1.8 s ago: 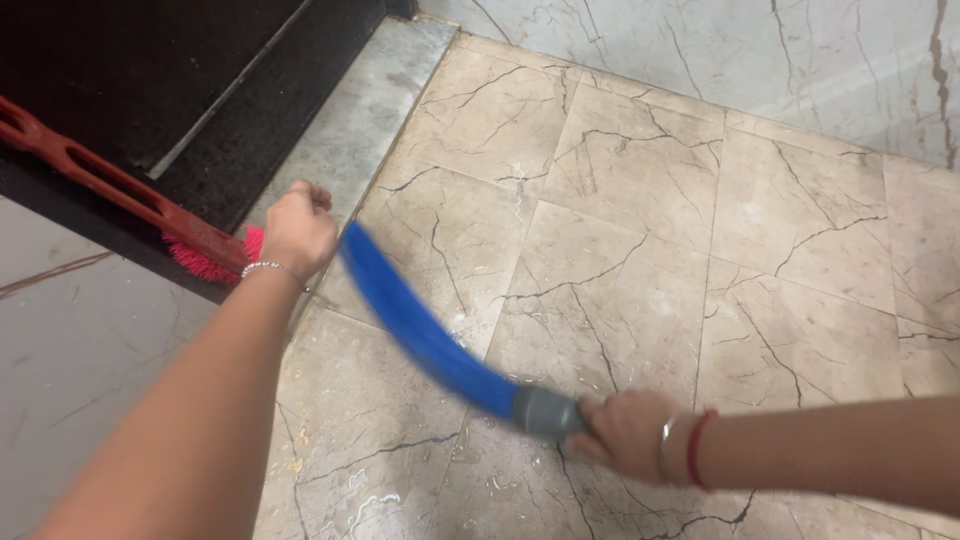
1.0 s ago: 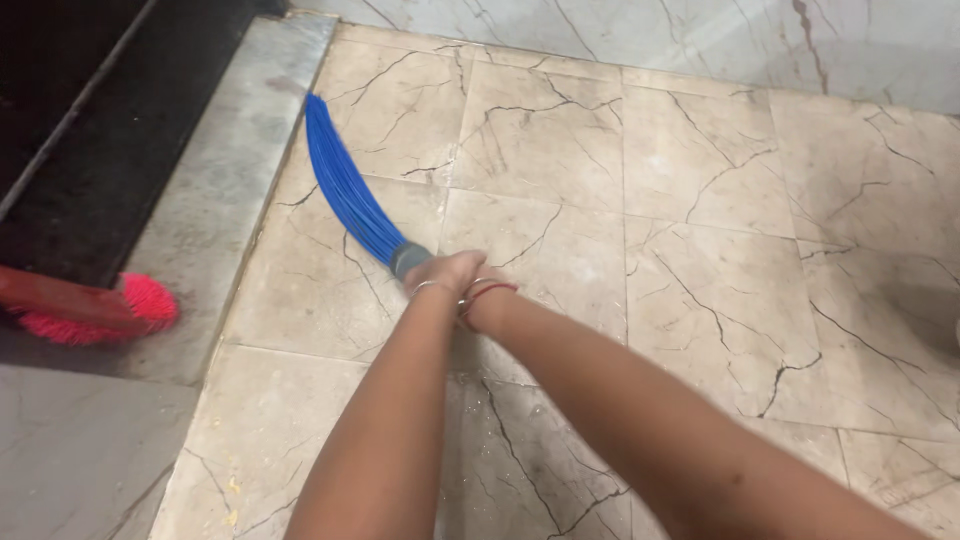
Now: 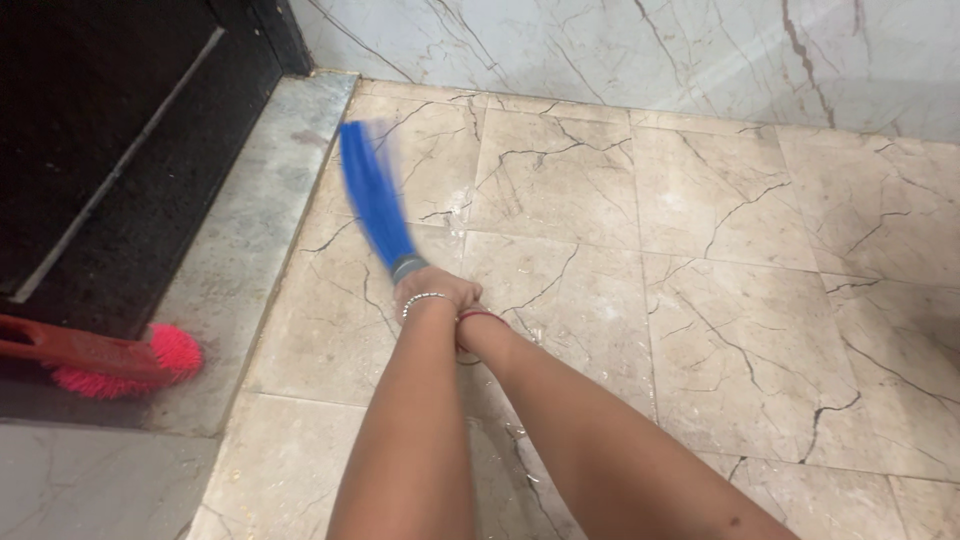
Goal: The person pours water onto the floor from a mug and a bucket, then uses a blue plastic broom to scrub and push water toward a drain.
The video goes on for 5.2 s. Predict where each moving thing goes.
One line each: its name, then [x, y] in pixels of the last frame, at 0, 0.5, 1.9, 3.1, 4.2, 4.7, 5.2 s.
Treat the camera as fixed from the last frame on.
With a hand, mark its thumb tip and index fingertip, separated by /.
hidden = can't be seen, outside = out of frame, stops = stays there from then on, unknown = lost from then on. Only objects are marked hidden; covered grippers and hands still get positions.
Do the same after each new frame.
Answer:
blue plastic broom: [387, 228] [415, 239] [733, 254] [925, 350] outside outside outside
left hand: [479, 304]/[454, 298] [536, 291]/[500, 294] [840, 384]/[788, 367] outside/[919, 465] outside outside outside
right hand: [449, 328]/[449, 329] [515, 325]/[516, 327] [747, 377]/[740, 381] [834, 446]/[822, 451] [898, 433]/[878, 439] outside outside

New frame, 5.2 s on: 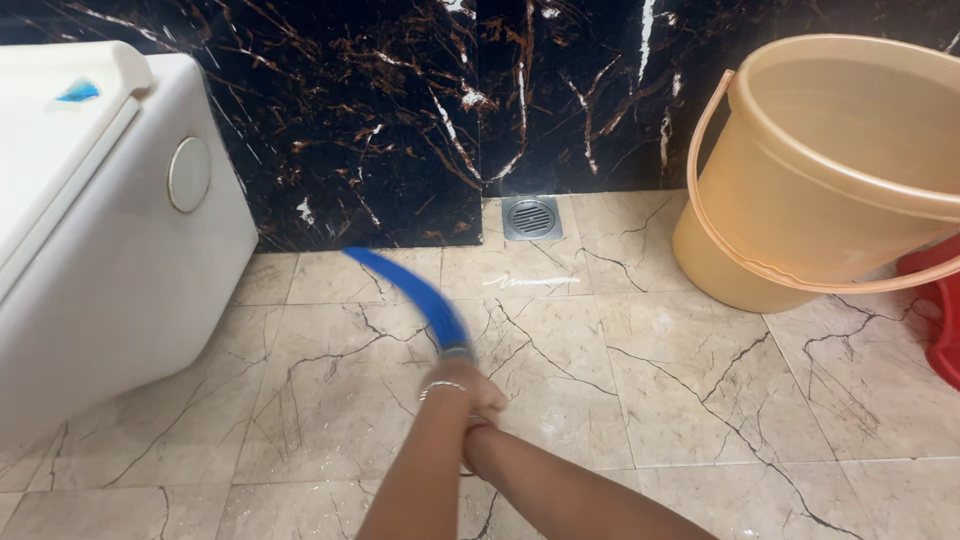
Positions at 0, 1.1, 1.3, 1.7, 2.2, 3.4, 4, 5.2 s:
blue plastic broom: [435, 309] [378, 299] [459, 301] [346, 351] [434, 326] [610, 286] [529, 267] [510, 305]
left hand: [503, 395]/[483, 401] [506, 367]/[472, 368] [574, 321]/[547, 334] [465, 349]/[458, 372] [527, 354]/[512, 369] [540, 325]/[519, 343] [468, 313]/[437, 316] [439, 350]/[428, 363]
right hand: [422, 433]/[433, 436] [418, 367]/[430, 353] [515, 326]/[526, 316] [455, 383]/[463, 370] [490, 397]/[496, 383] [645, 352]/[664, 381] [581, 327]/[584, 352] [549, 377]/[573, 407]

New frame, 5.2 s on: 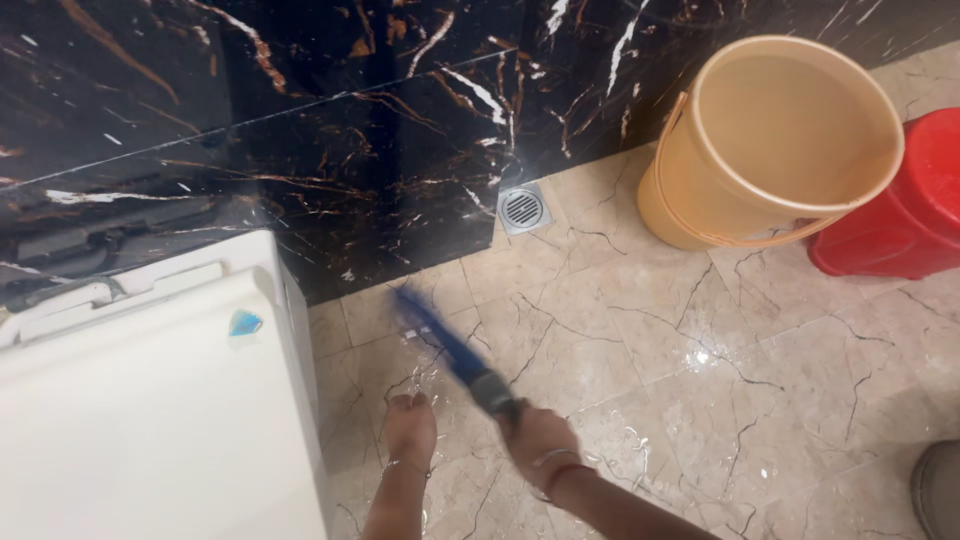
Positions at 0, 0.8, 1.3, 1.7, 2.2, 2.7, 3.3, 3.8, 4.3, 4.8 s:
blue plastic broom: [459, 357] [599, 268] [548, 274] [490, 307] [528, 304] [553, 287] [633, 254] [644, 270] [945, 478] outside
left hand: [419, 395]/[414, 400] [434, 417]/[433, 423] [471, 360]/[466, 357] [480, 363]/[477, 362] [500, 364]/[497, 366] [520, 355]/[516, 356] [539, 355]/[534, 357] [556, 362]/[553, 365] [827, 375]/[805, 375] outside
right hand: [502, 409]/[522, 413] [603, 315]/[607, 326] [575, 320]/[585, 331] [540, 351]/[550, 354] [580, 350]/[589, 359] [595, 327]/[605, 337] [661, 293]/[666, 308] [676, 305]/[682, 328] outside outside

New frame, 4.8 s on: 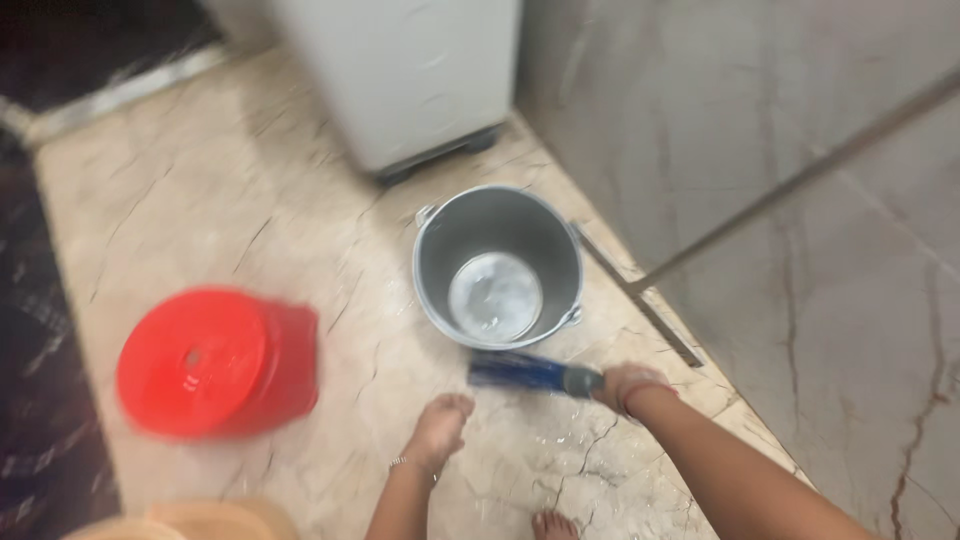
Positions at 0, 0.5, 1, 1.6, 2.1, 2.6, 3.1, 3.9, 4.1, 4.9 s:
blue plastic broom: [543, 375] [702, 421] [777, 518] [745, 527] [676, 282] [743, 457] [685, 255] [734, 414] [678, 248] [632, 215]
long-handled metal floor squeegee: [840, 156] [840, 156] [840, 156] [810, 175] [772, 156] [810, 111] [810, 106] [803, 107] [809, 103] outside
left hand: [468, 405]/[472, 405] [592, 289]/[574, 271] [723, 226]/[679, 168] [734, 199]/[731, 177] [706, 194]/[699, 170] [718, 195]/[717, 166] [715, 205]/[713, 180] [713, 204]/[709, 182] [709, 223]/[708, 197] [587, 36]/[568, 20]
right hand: [594, 391]/[611, 383] [735, 491]/[745, 505] [670, 494]/[663, 518] [696, 538]/outside [644, 309]/[636, 320] [717, 487]/[721, 495] [661, 276]/[655, 283] [672, 408]/[672, 423] [664, 272]/[664, 282] [630, 231]/[633, 242]

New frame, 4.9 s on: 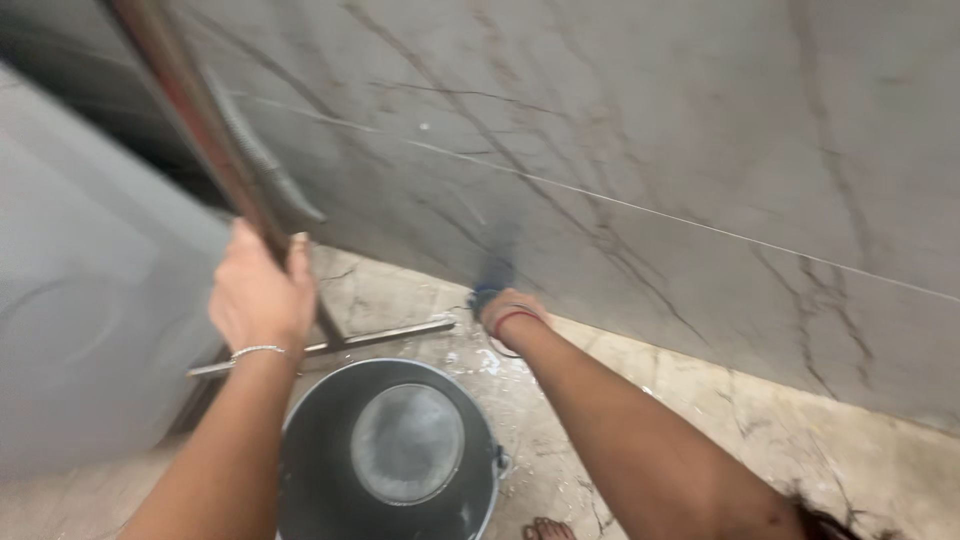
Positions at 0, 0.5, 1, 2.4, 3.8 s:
blue plastic broom: [487, 294] [414, 256] [336, 268] [471, 234] [501, 272]
long-handled metal floor squeegee: [233, 172] [51, 300] outside [10, 212] outside
left hand: [298, 241]/[263, 240] [184, 337]/[148, 354] [58, 425]/[22, 443] [102, 229]/[48, 230] [225, 242]/[160, 283]
right hand: [498, 313]/[508, 314] [422, 288]/[444, 287] [372, 259]/[400, 253] [522, 258]/[542, 257] [571, 309]/[583, 290]

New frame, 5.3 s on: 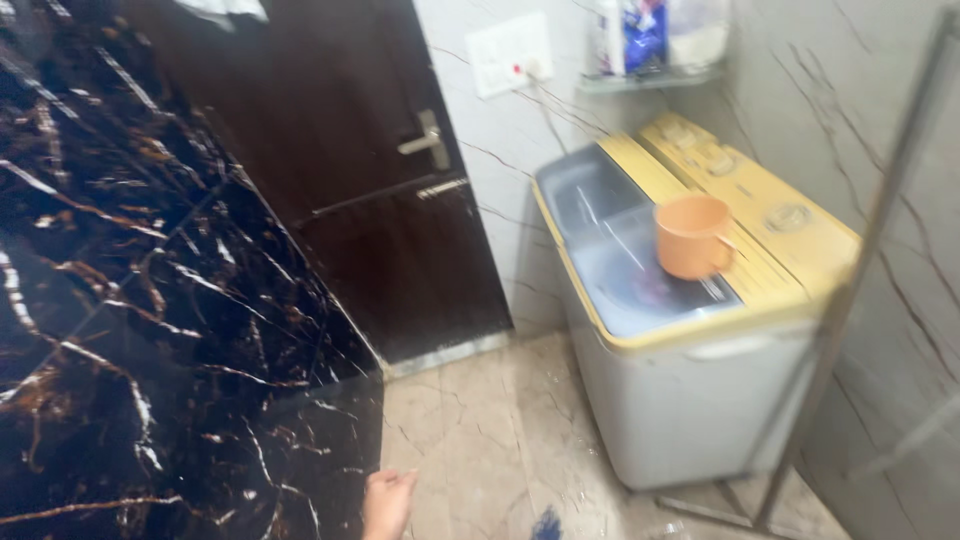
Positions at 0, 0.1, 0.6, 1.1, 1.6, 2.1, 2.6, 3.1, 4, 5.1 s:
blue plastic broom: [546, 526] [514, 472] [535, 339] [528, 317] [570, 305] [535, 332] [518, 376] [469, 392] [415, 387] [403, 424]
left hand: [414, 466]/[396, 467] [390, 443]/[383, 456] [420, 384]/[422, 391] [421, 338]/[419, 343] [443, 353]/[439, 358] [433, 376]/[432, 380] [432, 409]/[429, 415] [441, 409]/[441, 417] [402, 424]/[399, 429] [386, 437]/[382, 445]
right hand: [526, 471]/[524, 496] [514, 455]/[515, 478] [550, 356]/[553, 369] [543, 329]/[546, 337] [577, 319]/[580, 327] [533, 369]/[537, 369] [545, 400]/[557, 406] [491, 422]/[497, 410] [453, 402]/[451, 389] [455, 411]/[443, 404]

